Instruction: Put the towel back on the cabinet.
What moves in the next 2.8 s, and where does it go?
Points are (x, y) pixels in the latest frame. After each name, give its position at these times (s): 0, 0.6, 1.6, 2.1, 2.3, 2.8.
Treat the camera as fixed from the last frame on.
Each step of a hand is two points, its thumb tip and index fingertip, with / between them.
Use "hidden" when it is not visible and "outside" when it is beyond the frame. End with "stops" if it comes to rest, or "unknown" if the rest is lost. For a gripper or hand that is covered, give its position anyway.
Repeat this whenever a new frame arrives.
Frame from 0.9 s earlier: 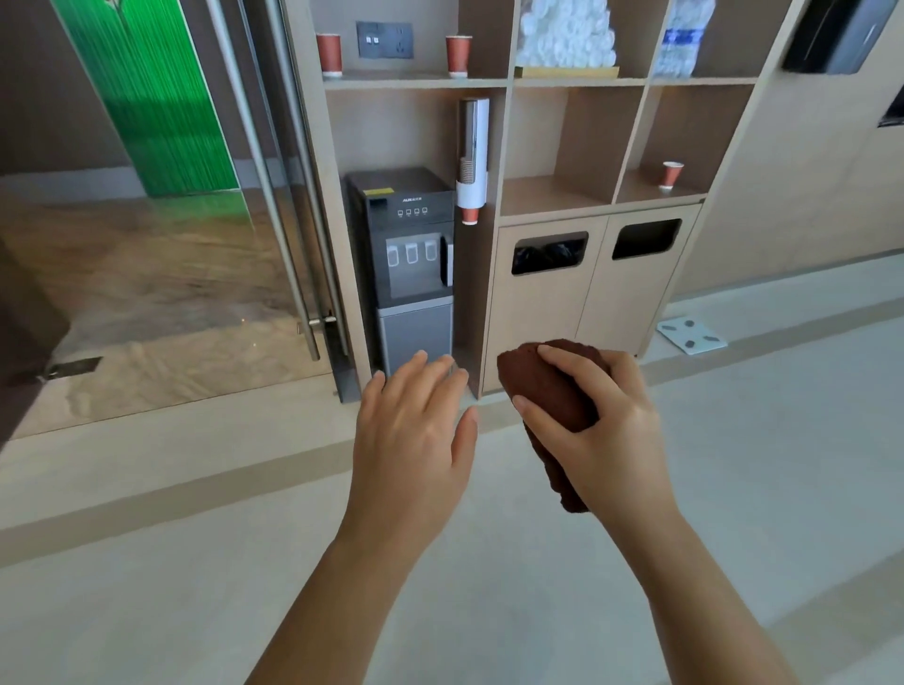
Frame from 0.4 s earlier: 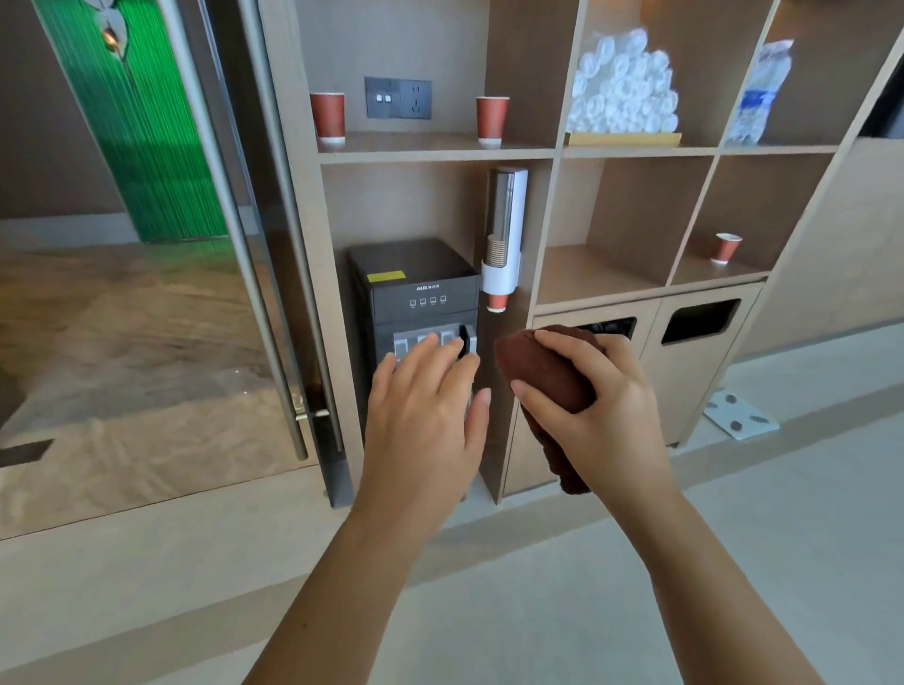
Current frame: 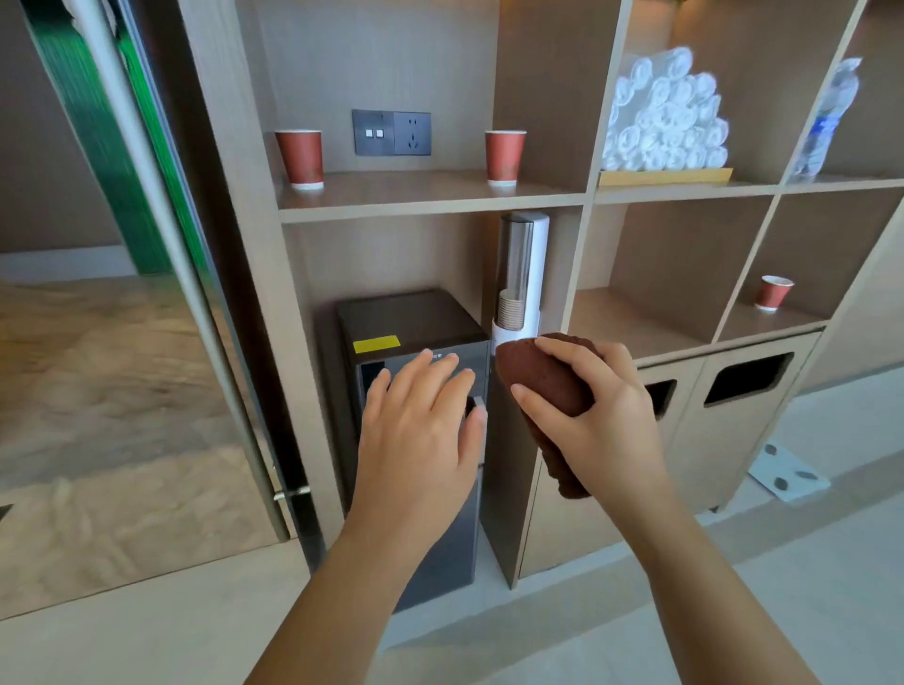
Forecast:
dark brown folded towel: (551, 395) (543, 209) (537, 158) stops
left hand: (473, 412)/(463, 382) (494, 228)/(489, 212) (498, 185)/(490, 174) (497, 186)/(488, 176) (498, 189)/(489, 178) (489, 190)/(480, 177)
right hand: (516, 388)/(536, 334) (525, 202)/(534, 173) (532, 172)/(536, 146) (529, 187)/(536, 161) (524, 182)/(532, 159) (513, 190)/(518, 167)

